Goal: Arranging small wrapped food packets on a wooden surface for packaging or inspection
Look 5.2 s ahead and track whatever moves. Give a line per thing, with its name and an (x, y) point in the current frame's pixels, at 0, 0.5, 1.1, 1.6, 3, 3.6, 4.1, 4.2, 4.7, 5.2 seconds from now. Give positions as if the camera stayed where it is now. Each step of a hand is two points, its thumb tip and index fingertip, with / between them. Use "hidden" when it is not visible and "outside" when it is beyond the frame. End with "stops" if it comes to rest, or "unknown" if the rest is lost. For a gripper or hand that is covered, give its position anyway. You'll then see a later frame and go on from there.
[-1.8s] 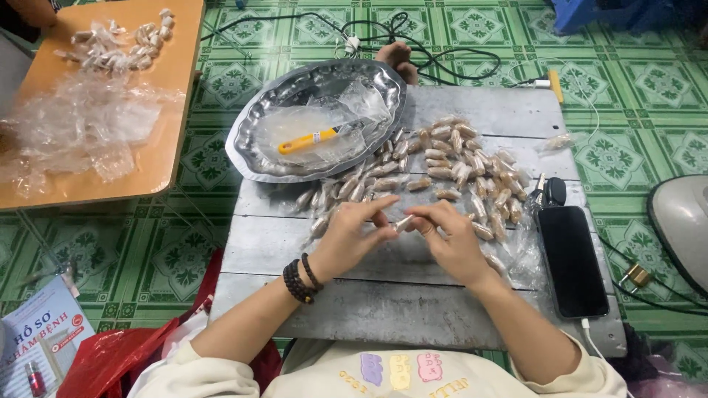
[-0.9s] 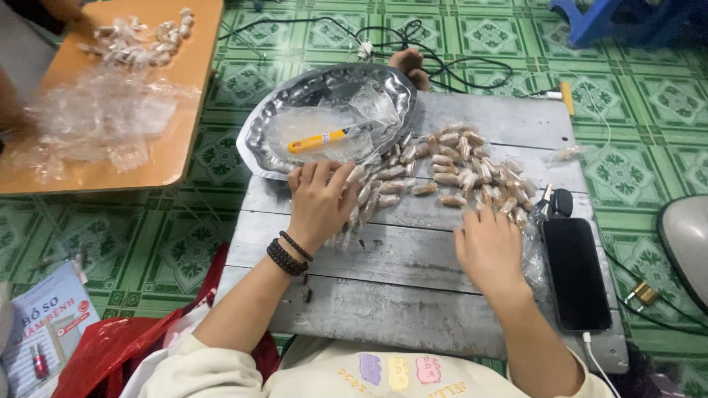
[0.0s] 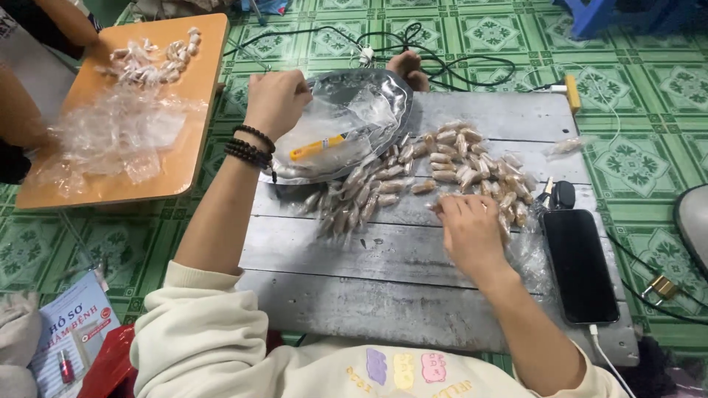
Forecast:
small brown candy roll: (436, 208) (426, 213) (410, 229) (411, 228) (409, 228) (408, 226) (403, 224) stops
clear plastic wrapper: (313, 97) (335, 107) (407, 220) (411, 217) (409, 218) (410, 215) stops
left hand: (304, 95)/(301, 95) (336, 105)/(329, 98) (397, 235)/(404, 230) (402, 236)/(407, 223) (402, 232)/(396, 232) (402, 231)/(398, 224) (397, 226)/(397, 222) (398, 226)/(398, 219) (401, 226)/(399, 205) (398, 219)/(396, 217)
right hand: (443, 218)/(440, 202) (426, 216)/(422, 209) (414, 231)/(415, 223) (421, 241)/(413, 229) (419, 243)/(411, 235) (417, 239)/(410, 226) (412, 233)/(406, 223) (412, 231)/(407, 221) (412, 231)/(408, 211) (413, 230)/(407, 212)

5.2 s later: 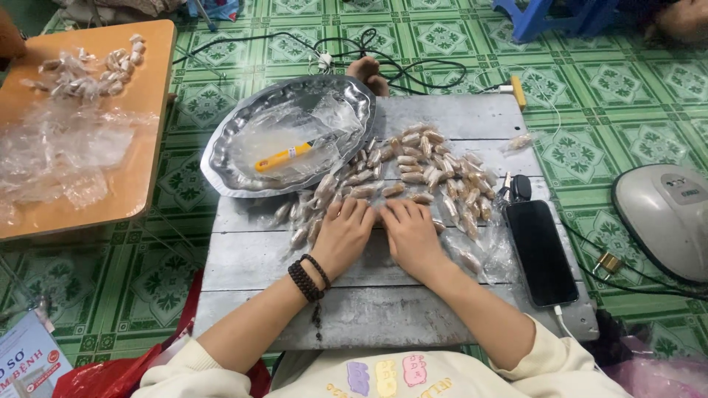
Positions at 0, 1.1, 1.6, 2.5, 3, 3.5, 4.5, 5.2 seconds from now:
small brown candy roll: (377, 218) (374, 232) (374, 233) (373, 232) (373, 233) (373, 232) (376, 230) (373, 221)
clear plastic wrapper: (377, 211) (374, 231) (374, 233) (373, 232) (373, 233) (373, 232) (376, 230) (373, 221)
left hand: (372, 215)/(369, 213) (375, 234)/(361, 238) (376, 238)/(360, 235) (373, 232)/(358, 236) (379, 241)/(367, 231) (377, 245)/(370, 214) (375, 238)/(374, 222) (366, 222)/(370, 215)
right hand: (387, 226)/(380, 209) (383, 241)/(375, 234) (380, 241)/(372, 235) (378, 246)/(370, 234) (382, 234)/(376, 238) (384, 233)/(381, 235) (385, 231)/(380, 226) (383, 224)/(379, 218)

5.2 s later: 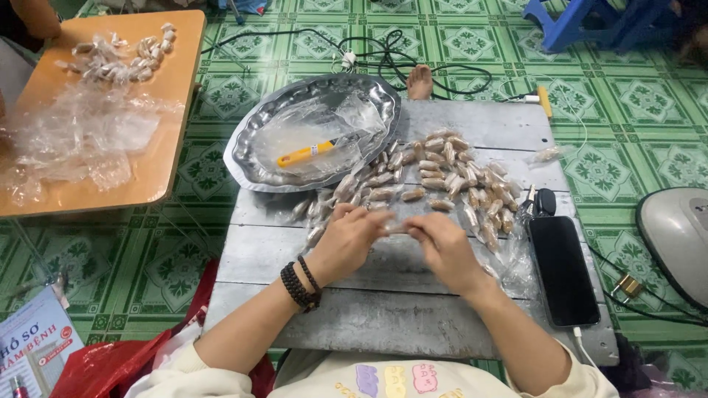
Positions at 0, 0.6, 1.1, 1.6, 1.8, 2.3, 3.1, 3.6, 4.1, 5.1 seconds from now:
small brown candy roll: (395, 227) (349, 182) hidden hidden hidden hidden hidden hidden hidden hidden
small brown candy roll: (413, 195) (413, 195) (413, 195) (413, 195) (413, 195) (417, 199) (410, 220) (399, 225) (417, 233) (401, 240)
clear plastic wrapper: (395, 227) (349, 182) hidden hidden hidden hidden hidden hidden hidden hidden
clear plastic wrapper: hidden hidden hidden (411, 180) (419, 225) (403, 226) (411, 241) (401, 238) (395, 247) (397, 245)
left hand: (388, 227)/(393, 220) (344, 187)/(341, 173) (344, 177)/(342, 161) (379, 190)/(384, 183) (401, 247)/(411, 239) (379, 239)/(386, 236) (396, 259)/(400, 242) (388, 245)/(392, 243) (370, 221)/(384, 224) (398, 266)/(396, 228)
right hand: (405, 230)/(400, 224) (399, 239)/(400, 244) (398, 243)/(398, 250) (423, 216)/(418, 211) (446, 202)/(439, 196) (423, 210)/(415, 191) (413, 225)/(409, 215) (407, 230)/(400, 224) (415, 234)/(412, 224) (410, 252)/(406, 243)

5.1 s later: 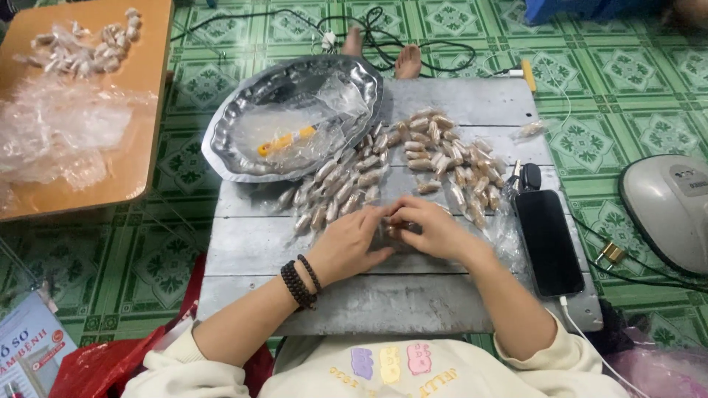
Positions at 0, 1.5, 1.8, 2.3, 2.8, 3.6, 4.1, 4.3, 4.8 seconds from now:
clear plastic wrapper: (386, 230) (381, 215) (381, 219) stops
left hand: (388, 251)/(384, 212) (374, 233)/(372, 230) (377, 236)/(372, 232) (375, 232)/(376, 229) (376, 235)/(374, 230) (378, 233)/(374, 228) (377, 226)/(372, 227) (377, 225)/(372, 225) (371, 229)/(371, 224)

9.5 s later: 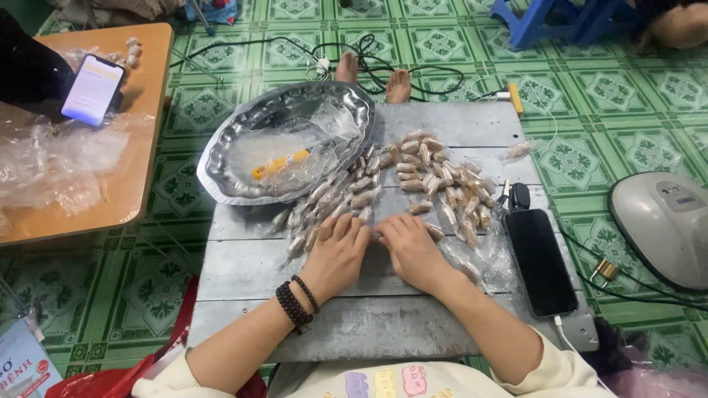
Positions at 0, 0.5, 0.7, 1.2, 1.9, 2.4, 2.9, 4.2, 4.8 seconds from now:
small brown candy roll: (375, 235) (371, 242) (371, 242) (376, 247) (370, 241) (384, 152) (411, 213) (364, 241) (368, 252)
clear plastic wrapper: (375, 235) (371, 242) (371, 242) (376, 247) (370, 241) (384, 152) (411, 213) (364, 241) (368, 252)
left hand: (363, 241)/(364, 234) (359, 233)/(363, 227) (359, 232)/(363, 235) (364, 235)/(369, 239) (357, 231)/(363, 229) (372, 141)/(383, 114) (405, 206)/(401, 224) (356, 234)/(359, 241) (356, 240)/(361, 246)
right hand: (379, 240)/(377, 231) (381, 248)/(374, 233) (382, 247)/(375, 236) (389, 248)/(378, 231) (380, 244)/(369, 232) (413, 217)/(400, 196) (432, 208)/(409, 196) (380, 250)/(367, 236) (382, 257)/(374, 250)

